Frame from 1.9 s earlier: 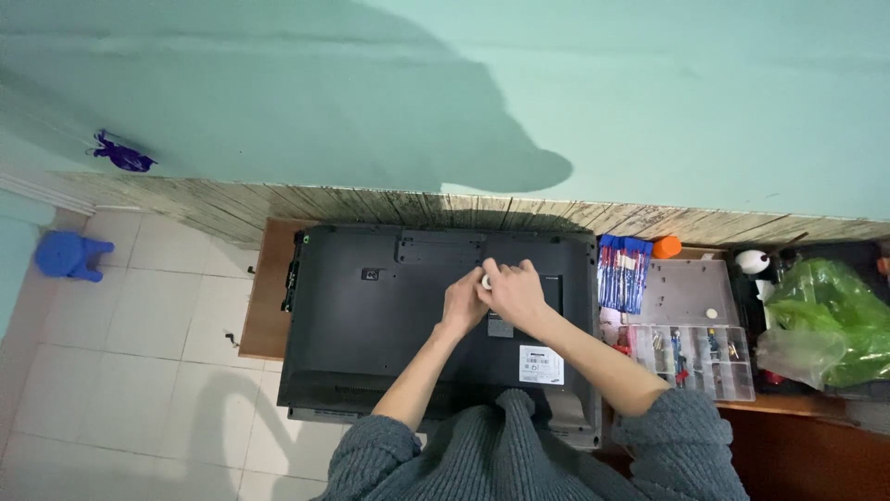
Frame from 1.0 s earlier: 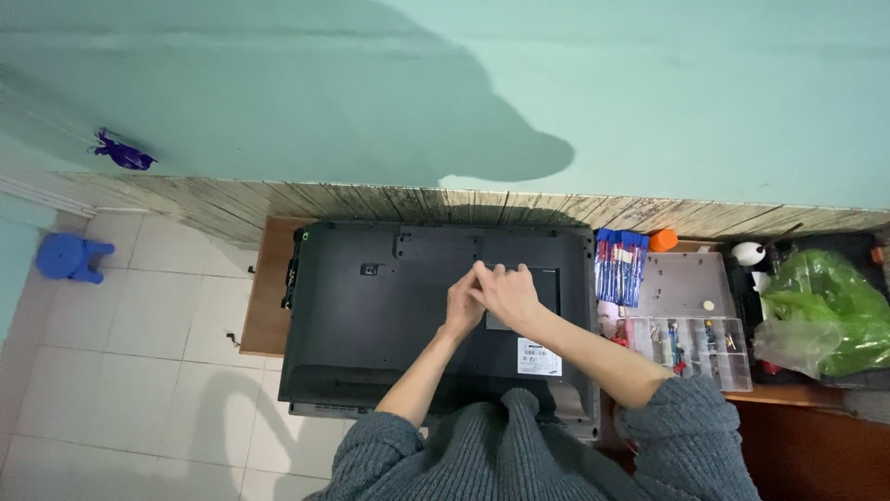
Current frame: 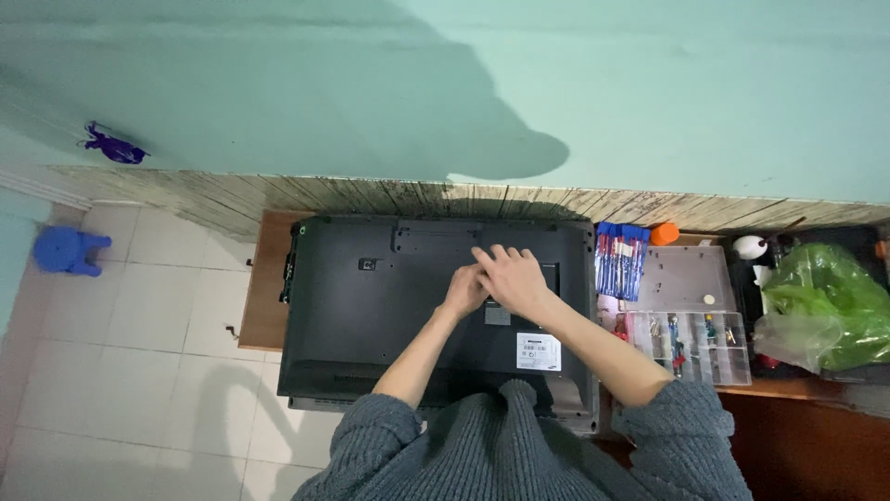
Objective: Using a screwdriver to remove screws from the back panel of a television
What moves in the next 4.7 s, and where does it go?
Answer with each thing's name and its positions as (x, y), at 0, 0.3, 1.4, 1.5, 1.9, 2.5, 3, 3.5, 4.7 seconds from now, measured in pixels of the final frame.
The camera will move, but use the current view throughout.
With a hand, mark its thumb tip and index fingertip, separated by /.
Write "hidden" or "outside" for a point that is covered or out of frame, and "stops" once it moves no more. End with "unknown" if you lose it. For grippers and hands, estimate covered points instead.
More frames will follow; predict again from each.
right hand: (479, 276)/(476, 253) (481, 276)/(474, 256) (483, 281)/(481, 274) (483, 290)/(474, 278) (485, 271)/(487, 258) (475, 279)/(483, 259) (477, 285)/(495, 275) (495, 288)/(480, 267) (485, 288)/(482, 273)

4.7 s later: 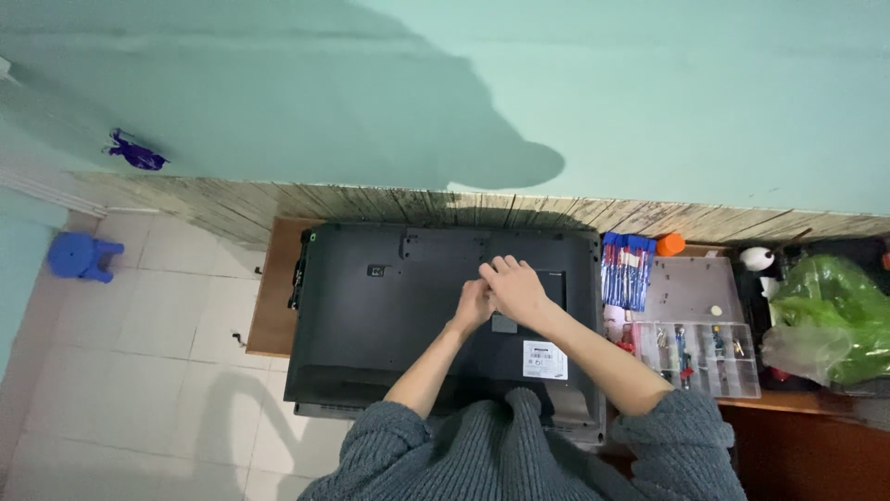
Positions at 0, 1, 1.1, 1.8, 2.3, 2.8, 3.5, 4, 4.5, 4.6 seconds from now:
screwdriver with stars-and-stripes handle: hidden hidden hidden hidden hidden (501, 283) (513, 283) (522, 280) (561, 292) (566, 298)
right hand: (493, 293)/(490, 279) (485, 280)/(486, 266) (490, 274)/(489, 265) (487, 289)/(474, 271) (491, 292)/(490, 274) (499, 287)/(505, 277) (505, 290)/(506, 277) (521, 280)/(526, 271) (581, 285)/(590, 283) (590, 287)/(601, 284)

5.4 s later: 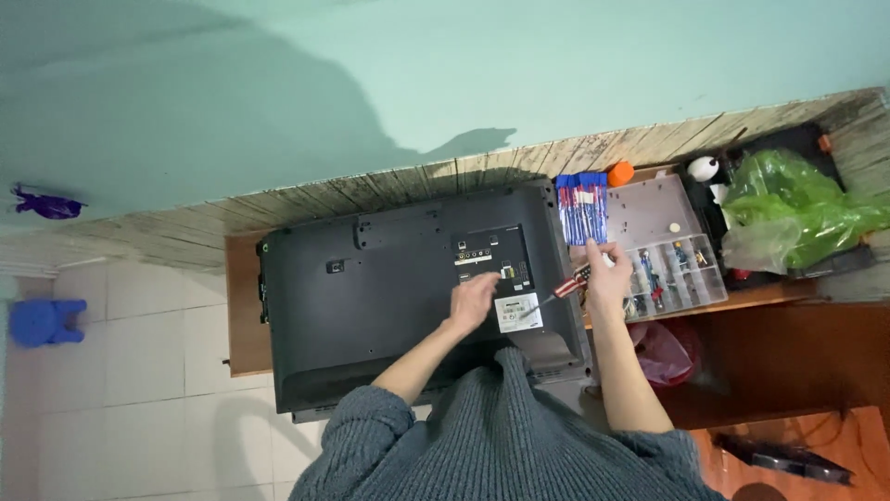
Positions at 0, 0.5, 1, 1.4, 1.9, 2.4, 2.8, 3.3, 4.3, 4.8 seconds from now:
screwdriver with stars-and-stripes handle: (565, 288) (540, 287) (553, 292) (594, 298) (612, 261) (623, 274) (606, 290) (578, 317) (531, 409) (556, 388)
left hand: (491, 283)/(501, 275) (507, 276)/(510, 255) (525, 271)/(529, 251) (559, 280)/(558, 267) (564, 307)/(563, 286) (565, 306)/(564, 286) (537, 311)/(535, 277) (515, 327)/(515, 298) (432, 360)/(429, 329) (471, 348)/(471, 311)
right hand: (586, 240)/(590, 249) (512, 286)/(512, 266) (528, 284)/(527, 273) (578, 250)/(575, 247) (638, 213)/(638, 218) (637, 233)/(637, 235) (605, 245)/(605, 245) (553, 301)/(554, 297) (537, 364)/(537, 367) (544, 344)/(545, 349)

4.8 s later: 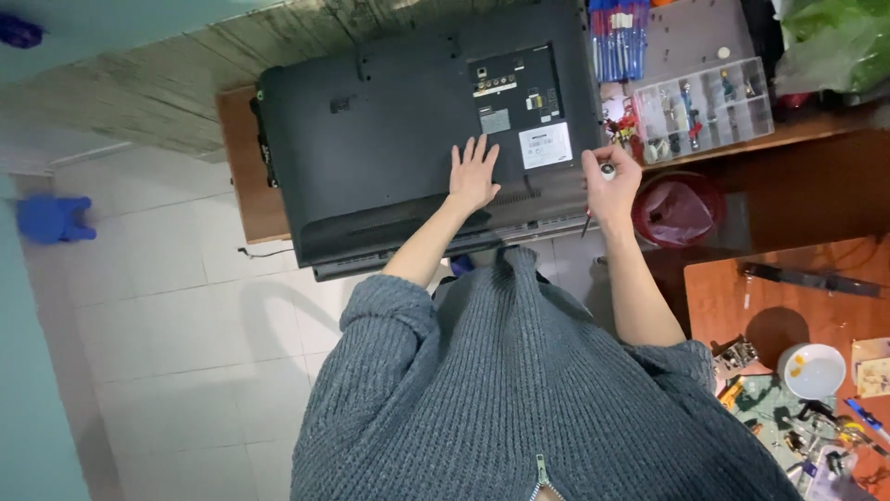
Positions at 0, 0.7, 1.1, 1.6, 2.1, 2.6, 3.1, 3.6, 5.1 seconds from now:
screwdriver with stars-and-stripes handle: (595, 199) (601, 177) (567, 153) (507, 144) (555, 126) (569, 128) (578, 138) (578, 143) (536, 135)
left hand: (497, 187)/(496, 146) (523, 182)/(534, 127) (552, 157)/(555, 160) (516, 157)/(503, 164) (558, 136)/(543, 134) (569, 140)/(554, 134) (578, 151)/(564, 147) (576, 157)/(564, 150) (537, 149)/(525, 144)
right hand: (585, 153)/(586, 158) (586, 139)/(586, 144) (610, 98)/(594, 114) (544, 120)/(557, 114) (578, 141)/(589, 142) (577, 150)/(582, 148) (591, 138)/(594, 133) (594, 154)/(598, 154) (571, 158)/(584, 128)

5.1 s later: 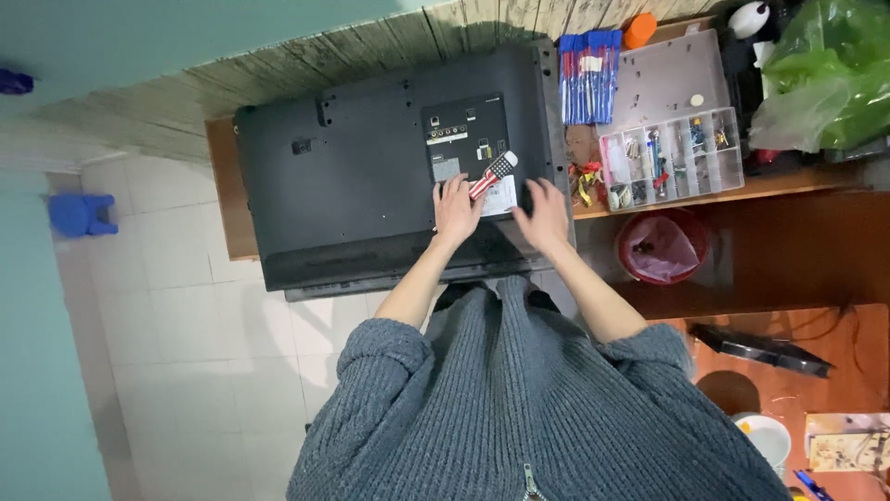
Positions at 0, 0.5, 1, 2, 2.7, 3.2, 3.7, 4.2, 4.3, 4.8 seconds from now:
screwdriver with stars-and-stripes handle: (483, 184) (462, 190) (460, 181) (453, 147) (463, 144) (463, 144) (463, 144) (479, 155) (481, 163) (484, 126)
left hand: (485, 196)/(474, 191) (466, 210)/(451, 192) (464, 199)/(450, 185) (428, 128)/(418, 102) (456, 112)/(444, 63) (447, 105)/(439, 60) (447, 102)/(438, 59) (433, 130)/(435, 108) (435, 145)/(436, 127) (444, 164)/(438, 144)
right hand: (514, 209)/(528, 181) (470, 240)/(469, 186) (464, 238)/(475, 179) (451, 149)/(455, 137) (459, 104)/(452, 57) (452, 98)/(448, 51) (452, 97)/(447, 52) (446, 153)/(447, 133) (447, 163)/(448, 146) (471, 127)/(484, 129)

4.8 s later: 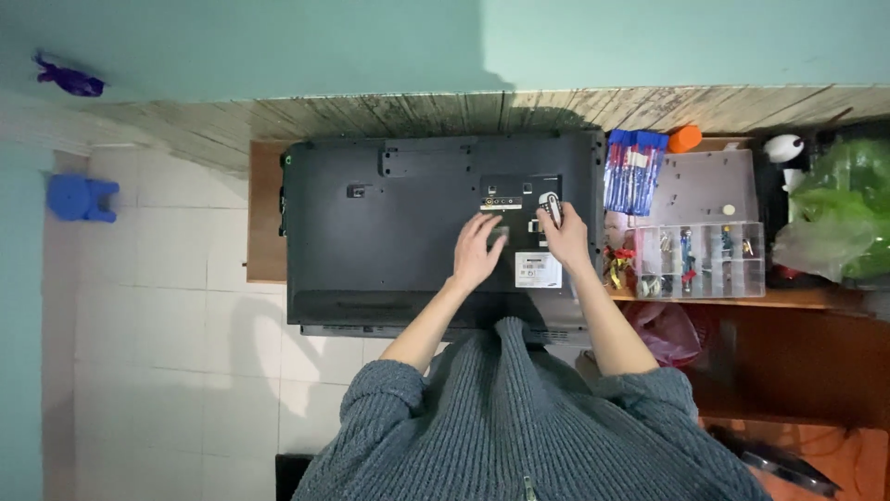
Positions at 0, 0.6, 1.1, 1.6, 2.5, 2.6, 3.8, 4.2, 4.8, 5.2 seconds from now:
screwdriver with stars-and-stripes handle: (552, 212) (520, 246) (553, 218) (524, 227) (537, 232) (528, 230) (518, 219) (522, 202) (536, 188) (510, 201)
black television back panel: (442, 232) (442, 232) (442, 232) (442, 232) (442, 232) (442, 232) (434, 223) (437, 210) (435, 205) (422, 212)
left hand: (505, 237)/(501, 217) (518, 253)/(520, 242) (485, 229)/(480, 205) (516, 284)/(514, 244) (505, 294)/(519, 253) (505, 283)/(512, 247) (515, 183)/(521, 138) (512, 174)/(517, 143) (493, 152)/(496, 122) (489, 169)/(486, 132)
right hand: (539, 210)/(549, 213) (519, 255)/(521, 229) (544, 230)/(552, 238) (513, 235)/(518, 244) (524, 243)/(533, 242) (519, 244)/(527, 240) (500, 214)/(509, 210) (501, 203)/(506, 195) (524, 199)/(540, 188) (500, 204)/(508, 192)

